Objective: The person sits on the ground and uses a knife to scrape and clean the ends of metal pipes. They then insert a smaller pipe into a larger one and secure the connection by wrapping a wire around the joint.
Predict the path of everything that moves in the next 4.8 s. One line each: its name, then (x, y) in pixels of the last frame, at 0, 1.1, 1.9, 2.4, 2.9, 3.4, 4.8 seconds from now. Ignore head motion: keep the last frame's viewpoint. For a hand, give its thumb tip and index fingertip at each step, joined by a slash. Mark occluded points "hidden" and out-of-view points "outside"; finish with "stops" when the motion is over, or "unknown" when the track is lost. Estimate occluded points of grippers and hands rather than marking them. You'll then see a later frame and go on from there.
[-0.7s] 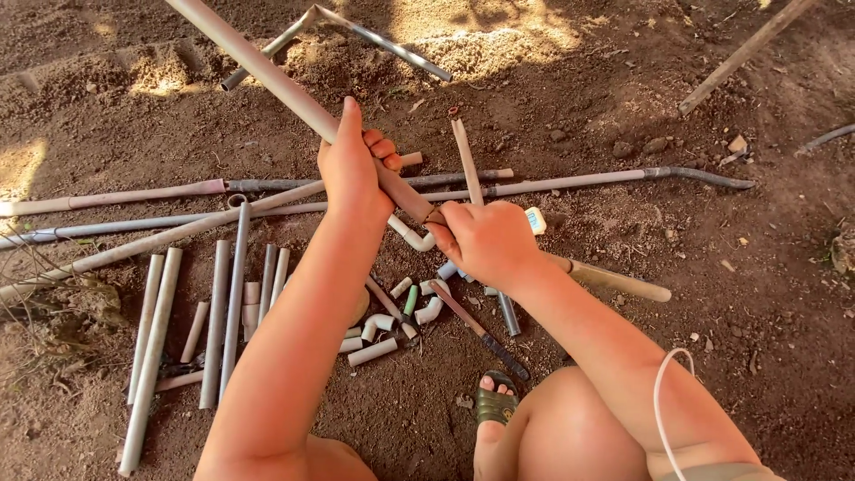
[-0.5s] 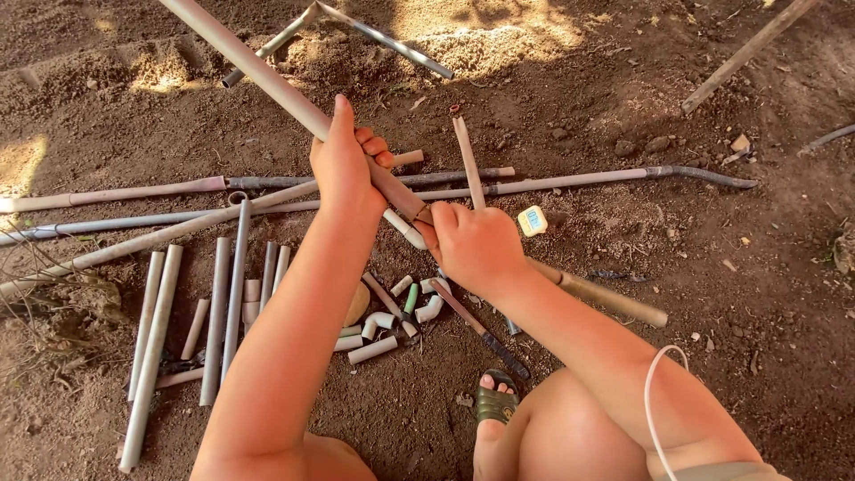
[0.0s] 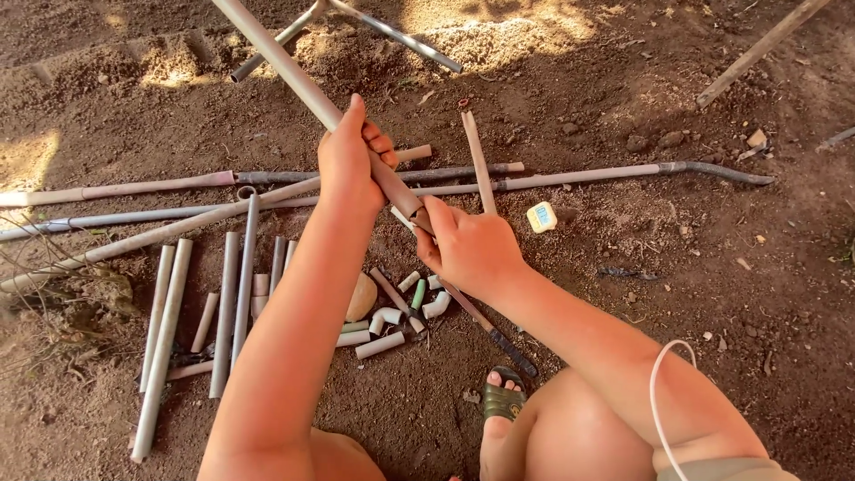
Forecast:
long light grey pipe: (315, 102) (325, 90) (323, 89) (317, 86) (358, 96) (398, 97) (393, 98)
short dirty brown pipe: hidden (545, 280) hidden hidden (499, 312) (521, 324) (531, 325)
left hand: (354, 97)/(358, 123) (365, 69)/(360, 107) (371, 68)/(353, 97) (354, 52)/(348, 92) (399, 72)/(392, 106) (446, 71)/(432, 98) (444, 86)/(422, 110)
right hand: (414, 233)/(427, 205) (435, 237)/(426, 190) (454, 233)/(462, 231) (444, 233)/(445, 231) (445, 260)/(453, 285) (447, 275)/(472, 298) (452, 260)/(480, 268)

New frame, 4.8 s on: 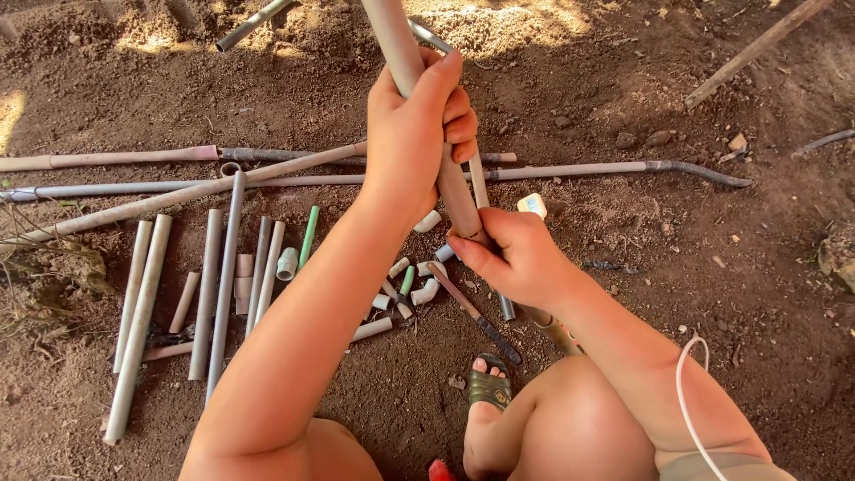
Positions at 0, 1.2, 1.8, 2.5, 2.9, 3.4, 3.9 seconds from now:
long light grey pipe: (406, 69) (443, 72) (447, 81) (431, 83) (419, 84) (351, 83) (252, 101)
short dirty brown pipe: (532, 310) (533, 316) (527, 329) (522, 323) (523, 307) (495, 285) (504, 219)
left hand: (461, 60)/(436, 84) (502, 63)/(475, 91) (503, 77)/(479, 104) (488, 63)/(461, 101) (476, 54)/(450, 96) (386, 60)/(374, 93) (271, 161)/(250, 166)
right hand: (454, 243)/(481, 252) (424, 255)/(455, 262) (478, 274)/(442, 290) (496, 264)/(458, 275) (520, 186)/(434, 207) (470, 196)/(473, 197) (550, 171)/(551, 168)

